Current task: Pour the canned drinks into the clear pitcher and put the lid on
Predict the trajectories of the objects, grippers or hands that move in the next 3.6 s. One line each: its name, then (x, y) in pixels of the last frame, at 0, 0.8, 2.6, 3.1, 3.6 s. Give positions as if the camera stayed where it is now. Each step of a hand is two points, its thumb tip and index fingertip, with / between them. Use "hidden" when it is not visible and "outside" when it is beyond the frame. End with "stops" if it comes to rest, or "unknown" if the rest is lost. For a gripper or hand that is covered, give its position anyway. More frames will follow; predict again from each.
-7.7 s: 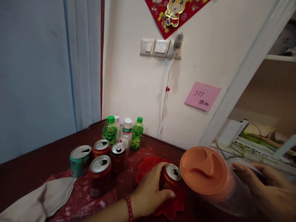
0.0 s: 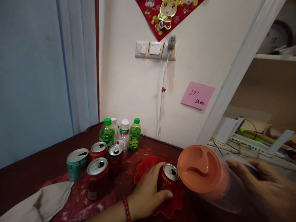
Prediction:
clear pitcher with orange lid: (211, 179) (212, 179) (208, 176) (206, 162) (203, 156)
left hand: (170, 198)/(168, 164) (171, 198)/(168, 164) (170, 195)/(169, 165) (168, 188)/(166, 163) (167, 186)/(165, 162)
right hand: (231, 161)/(235, 163) (231, 160)/(235, 163) (231, 154)/(230, 162) (241, 156)/(231, 165) (235, 159)/(226, 170)

